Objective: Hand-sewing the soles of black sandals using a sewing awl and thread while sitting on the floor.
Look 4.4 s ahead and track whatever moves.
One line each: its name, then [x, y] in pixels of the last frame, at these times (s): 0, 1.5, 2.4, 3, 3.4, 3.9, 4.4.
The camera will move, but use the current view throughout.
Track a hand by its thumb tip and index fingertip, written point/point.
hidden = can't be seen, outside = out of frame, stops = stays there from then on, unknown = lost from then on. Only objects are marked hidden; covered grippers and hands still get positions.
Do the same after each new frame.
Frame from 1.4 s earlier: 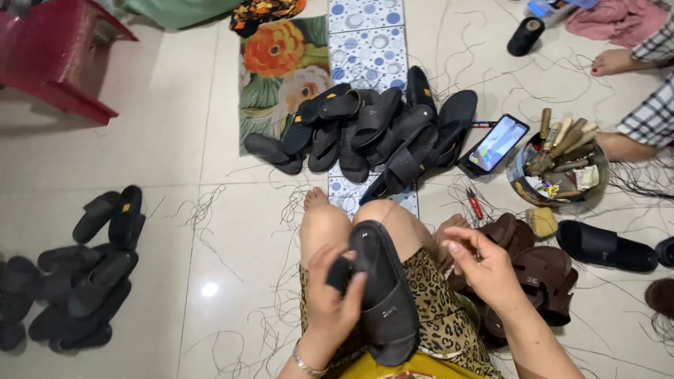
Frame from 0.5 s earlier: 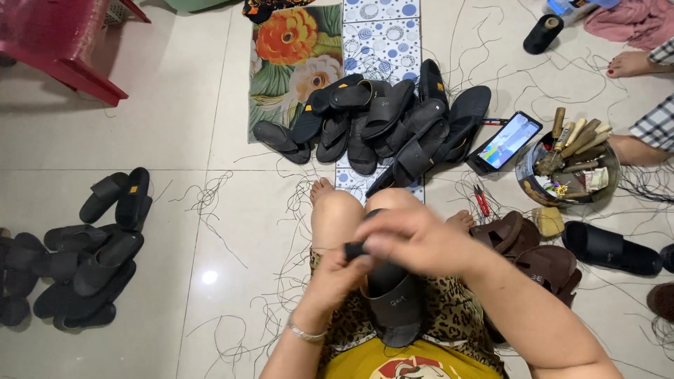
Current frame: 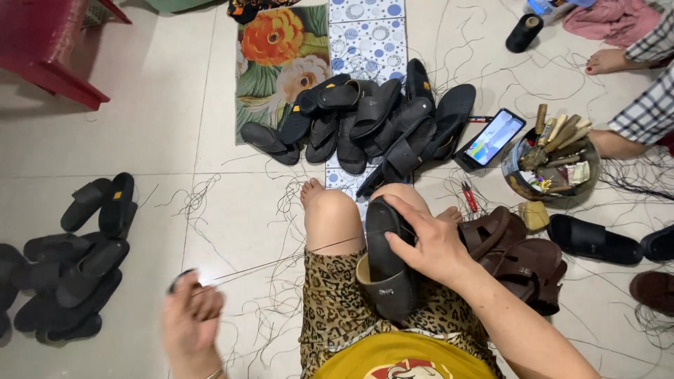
black slide sandal: [386, 259] [404, 284] [403, 286] [405, 281] [401, 279] [410, 281] [407, 283]
sewing awl: hidden [446, 274] [425, 271] [421, 266] [418, 270] [471, 278] [470, 265]
black sewing thread: [284, 259] [419, 220] [385, 268] [395, 262] [389, 263] [434, 277] [433, 268]
left hand: [183, 281]/[201, 278] [411, 290]/[394, 236] [331, 266]/[322, 255] [395, 289]/[390, 288] [389, 269]/[393, 261] [399, 277]/[395, 282] [406, 280]/[391, 281]
right hand: [393, 241]/[392, 199] [464, 294]/[428, 270] [431, 278]/[434, 268] [433, 275]/[435, 267] [424, 275]/[422, 258] [509, 302]/[467, 269] [462, 259]/[460, 280]

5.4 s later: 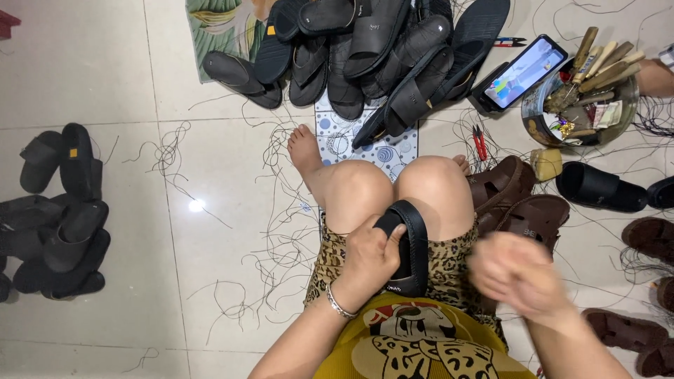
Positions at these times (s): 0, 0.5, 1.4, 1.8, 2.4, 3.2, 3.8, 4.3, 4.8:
sewing awl: [478, 238] [501, 241] hidden hidden [465, 225] [468, 224] [459, 236] [459, 240] [414, 235]
black sewing thread: [437, 240] [445, 240] [450, 241] [452, 241] [347, 210] [354, 232] [316, 247] [335, 245] [361, 243]
left hand: [408, 226]/[393, 242] [393, 222]/[392, 227] [395, 253]/[409, 240] [360, 272]/[351, 279] [290, 162]/[314, 177] [346, 223]/[312, 187] [210, 226]/[199, 235] [409, 258]/[387, 228] [413, 258]/[399, 215]
right hand: [511, 237]/[510, 266] [492, 227]/[484, 235] [414, 269]/[404, 255] [660, 167]/[661, 167] [463, 208]/[458, 243] [482, 250]/[457, 221] [481, 251]/[450, 225] [469, 262]/[432, 236] [429, 244]/[426, 232]

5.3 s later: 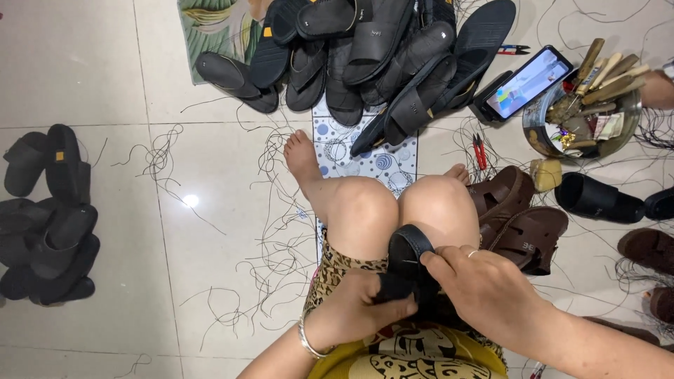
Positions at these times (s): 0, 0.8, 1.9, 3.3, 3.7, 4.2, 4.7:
black slide sandal: [411, 263] [404, 278] [402, 270] [402, 270] [409, 269] [409, 267] [415, 266]
sewing awl: [425, 263] [502, 268] hidden [437, 258] [443, 253] [427, 257] [459, 258]
black sewing thread: [402, 262] [444, 272] [395, 270] [361, 253] [349, 251] [333, 248] [366, 254]
left hand: [409, 309]/[404, 307] [394, 271]/[397, 254] [360, 301]/[349, 308] [321, 233]/[308, 212] [416, 278]/[397, 246] [394, 290]/[397, 284] [398, 273]/[401, 274]
right hand: [447, 279]/[429, 252] [518, 300]/[473, 258] [636, 191]/[638, 188] [463, 274]/[428, 255] [466, 273]/[438, 245] [436, 269]/[425, 243] [486, 282]/[450, 250]

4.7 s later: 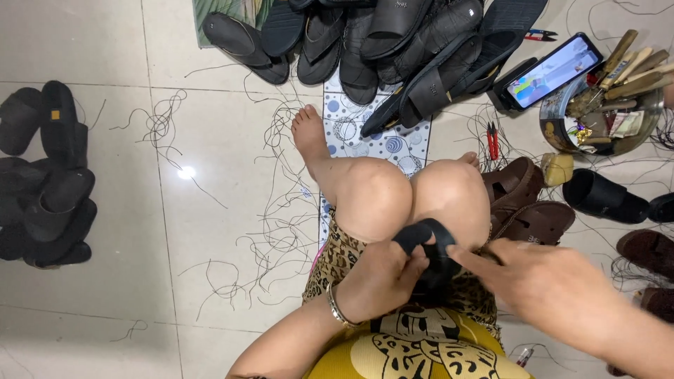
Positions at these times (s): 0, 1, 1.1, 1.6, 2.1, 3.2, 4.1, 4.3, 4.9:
black slide sandal: [434, 258] [421, 265] [420, 265] [422, 268] [422, 268] [422, 268] [426, 247] [417, 240] [406, 201]
sewing awl: [479, 253] hidden hidden [457, 278] hidden hidden hidden hidden hidden
black sewing thread: [386, 242] [462, 260] [416, 243] [423, 255] [465, 241] [366, 240] [344, 196] [343, 190] hidden
left hand: [417, 264]/[420, 265] [402, 241]/[403, 225] [399, 239]/[400, 224] [399, 257]/[399, 235] [379, 279]/[367, 287] [303, 181]/[318, 195] [249, 193]/[244, 198] [293, 188]/[279, 176] [284, 196]/[279, 189]
right hand: [505, 279]/[470, 244] [540, 265]/[532, 279] [534, 266]/[525, 270] [457, 281]/[443, 276] [669, 174]/outside [463, 258]/[450, 280] [428, 229]/[431, 185] [428, 221]/[430, 181] [422, 204]/[451, 179]

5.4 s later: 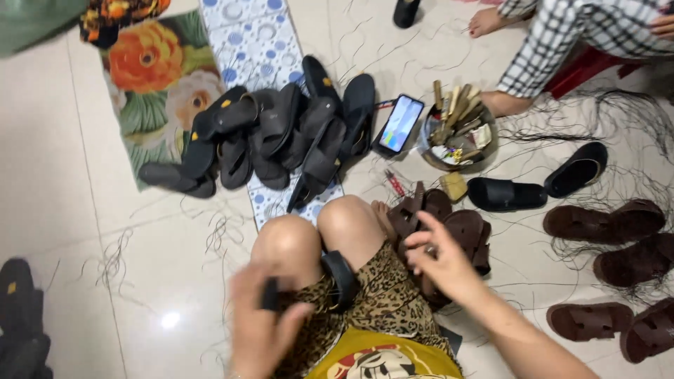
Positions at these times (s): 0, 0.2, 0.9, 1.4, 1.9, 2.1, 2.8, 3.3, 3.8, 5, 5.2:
black slide sandal: [339, 280] [346, 290] [366, 276] [357, 275] [352, 277] [359, 279] [348, 267] stops
sewing awl: [430, 251] [428, 262] [411, 284] [377, 282] [376, 287] [396, 289] [416, 301] [454, 283] [382, 297] hidden hidden
left hand: [302, 301]/[280, 276] [362, 309]/[335, 259] [376, 302]/[354, 256] [371, 300]/[352, 280] [352, 302]/[353, 293] [355, 308]/[354, 283] [334, 292]/[336, 282] [322, 325]/[322, 310] [221, 272]/[245, 275] [234, 289]/[245, 293] [201, 286]/[206, 281]
right hand: [411, 259]/[414, 225] [430, 276]/[415, 245] [427, 299]/[388, 280] [383, 287]/[380, 275] [382, 296]/[375, 272] [404, 307]/[379, 284] [411, 304]/[428, 326] [441, 270]/[438, 268] [388, 306]/[381, 280] [360, 269]/[358, 279] [361, 264]/[355, 277]

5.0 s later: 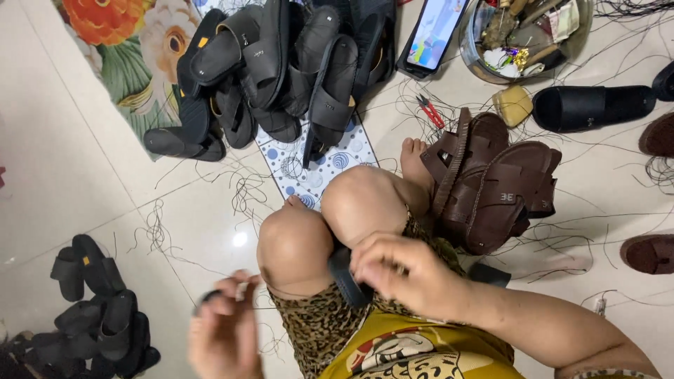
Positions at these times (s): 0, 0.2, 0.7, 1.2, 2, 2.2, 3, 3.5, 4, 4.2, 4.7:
black slide sandal: [349, 278] [349, 278] [349, 278] [349, 278] [349, 278] [349, 278] [349, 278] [349, 278] [349, 278] [349, 278] [353, 263]
black sewing thread: [300, 292] [306, 260] [309, 228] [308, 226] [308, 218] [308, 218] [312, 215] [318, 210] [358, 182] hidden hidden
left hand: [231, 306]/[244, 309] [212, 281]/[217, 274] [282, 288]/[254, 258] [281, 289]/[255, 260] [283, 290]/[255, 260] [283, 290]/[256, 260] [282, 286]/[255, 257] [284, 280]/[255, 253] [368, 310]/[342, 273] [310, 304]/[308, 301] [241, 277]/[219, 271]
right hand: [365, 281]/[365, 288] [374, 248]/[370, 262] [370, 245]/[366, 251] [370, 242]/[368, 250] [369, 237]/[366, 245] [369, 235]/[367, 244] [372, 233]/[369, 242] [372, 230]/[370, 238] [410, 207]/[399, 211] [435, 189]/[423, 188] [387, 254]/[370, 196]

